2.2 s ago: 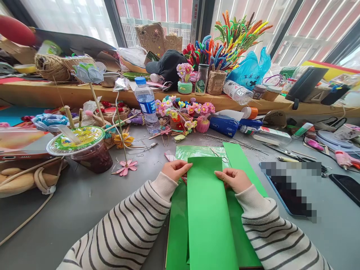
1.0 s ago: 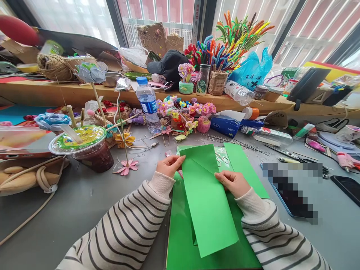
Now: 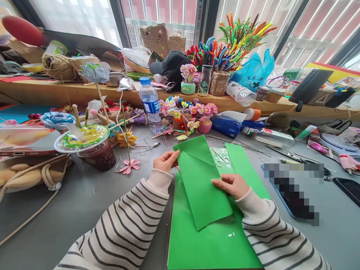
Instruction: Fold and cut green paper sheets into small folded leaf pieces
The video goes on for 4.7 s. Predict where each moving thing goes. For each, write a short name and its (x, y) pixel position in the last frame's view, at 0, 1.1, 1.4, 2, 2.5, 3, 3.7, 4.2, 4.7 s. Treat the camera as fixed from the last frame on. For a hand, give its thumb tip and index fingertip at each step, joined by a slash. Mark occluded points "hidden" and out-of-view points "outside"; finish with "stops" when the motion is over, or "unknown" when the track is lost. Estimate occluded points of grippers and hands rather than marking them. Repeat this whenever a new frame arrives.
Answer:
creased green paper sheet: (201, 180) (194, 172) (195, 170) (204, 173) (202, 158) (208, 150) (210, 140) (206, 209) (207, 211)
left hand: (181, 152)/(178, 153) (174, 148)/(171, 148) (173, 148)/(171, 149) (175, 156)/(172, 156) (203, 178)/(199, 179) (203, 176)/(197, 180) (198, 172)/(195, 177) (195, 166)/(194, 161) (197, 170)/(191, 167)
right hand: (212, 182)/(226, 189) (215, 183)/(218, 182) (218, 181)/(220, 178) (227, 178)/(228, 178) (225, 172)/(226, 171) (222, 174)/(226, 174) (224, 174)/(230, 178) (231, 170)/(225, 163) (229, 167)/(222, 167)

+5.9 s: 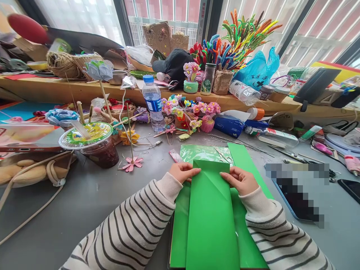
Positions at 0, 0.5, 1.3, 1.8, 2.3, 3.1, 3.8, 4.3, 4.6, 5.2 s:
creased green paper sheet: (211, 213) (215, 205) (215, 200) (208, 207) (208, 213) (205, 212) (201, 199) (200, 198) (199, 196) (195, 191)
small pink patterned ruler: (176, 157) (176, 157) (176, 157) (176, 157) (176, 157) (177, 163) (222, 163) (217, 176) (216, 168) (213, 187)
left hand: (202, 170)/(195, 172) (201, 166)/(196, 170) (204, 174)/(200, 176) (200, 179)/(194, 182) (215, 206)/(215, 183) (224, 235)/(222, 197) (216, 213)/(210, 177) (216, 214)/(210, 178) unknown
right hand: (222, 175)/(230, 177) (219, 180)/(218, 178) (227, 170)/(230, 176) (220, 177)/(227, 185) (217, 180)/(224, 186) (177, 172)/(185, 165) (227, 167)/(223, 165) (220, 177)/(224, 182) (220, 171)/(221, 174) (215, 186)/(220, 196)

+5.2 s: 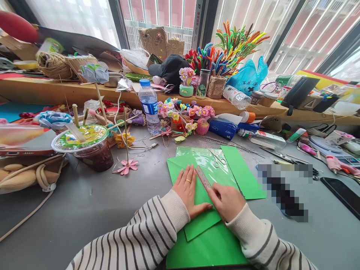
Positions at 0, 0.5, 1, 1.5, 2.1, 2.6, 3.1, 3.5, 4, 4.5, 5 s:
creased green paper sheet: (191, 193) (190, 192) (188, 191) (187, 190) (185, 189) (186, 189) (185, 189) (185, 188) (186, 190) (187, 192) hidden
small pink patterned ruler: (208, 187) (213, 187) (215, 193) (216, 183) (215, 186) (219, 198) (224, 215) (226, 222) (219, 206) (225, 205) (209, 190)
right hand: (210, 187)/(215, 197) (213, 187)/(217, 197) (215, 190)/(219, 200) (220, 186)/(213, 185) (211, 187)/(207, 186) (217, 201)/(210, 199) (224, 222)/(214, 218) (228, 227)/(217, 225) (217, 211)/(209, 208) (227, 206)/(224, 205) (203, 178)/(202, 175)

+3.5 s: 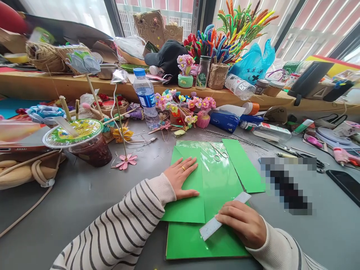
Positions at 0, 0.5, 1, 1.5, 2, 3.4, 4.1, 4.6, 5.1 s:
creased green paper sheet: (184, 182) (186, 184) (187, 185) hidden hidden (194, 192) (193, 191) (194, 192) (189, 188)
small pink patterned ruler: (226, 216) (219, 201) (225, 199) (209, 184) (206, 177) (212, 178) (218, 199) (227, 175) hidden
right hand: (228, 220)/(217, 218) (217, 205)/(209, 202) (227, 200)/(224, 199) (203, 172)/(202, 169) (203, 166)/(202, 163) (207, 167)/(206, 164) (213, 182)/(214, 180) (218, 167)/(221, 160) (204, 171)/(208, 168)

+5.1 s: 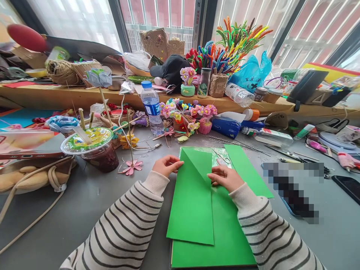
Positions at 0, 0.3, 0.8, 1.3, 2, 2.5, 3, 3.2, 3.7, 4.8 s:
creased green paper sheet: (193, 194) (200, 188) (197, 171) (194, 162) (191, 165) (192, 160) (201, 167) (201, 171) (198, 183) (199, 188)
small pink patterned ruler: hidden hidden hidden hidden (222, 165) (222, 165) (222, 165) (222, 165) (237, 185) (251, 160)
left hand: (185, 162)/(180, 163) (190, 170)/(185, 172) (187, 165)/(182, 166) (188, 168)/(185, 171) (184, 159)/(185, 168) (181, 159)/(184, 166) (178, 162)/(177, 166) (178, 164)/(174, 171) (173, 168)/(166, 178) (175, 170)/(166, 181)
right hand: (208, 176)/(211, 173) (210, 173)/(216, 178) (211, 174)/(213, 175) (212, 173)/(214, 169) (209, 183)/(205, 185) (211, 180)/(211, 180) (229, 171)/(243, 179) (231, 182)/(248, 187) (235, 176)/(239, 186) (250, 158)/(260, 146)

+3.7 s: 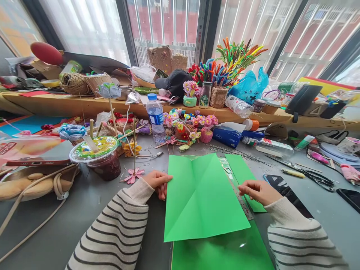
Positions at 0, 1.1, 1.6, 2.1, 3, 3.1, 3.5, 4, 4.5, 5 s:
creased green paper sheet: (200, 194) (200, 198) (201, 200) (201, 203) (201, 202) (202, 201) (202, 201) (200, 198) stops
small pink patterned ruler: (240, 197) (253, 171) (230, 187) (229, 208) (221, 217) (218, 216) (210, 197) (203, 189) stops
right hand: (237, 187)/(242, 197) (251, 169)/(261, 156) (229, 186)/(234, 188) (236, 205)/(236, 201) (219, 252)/(214, 208) (220, 244)/(212, 205) (211, 218)/(207, 179) (204, 197)/(201, 175) (205, 196)/(201, 176) (205, 193)/(202, 174)

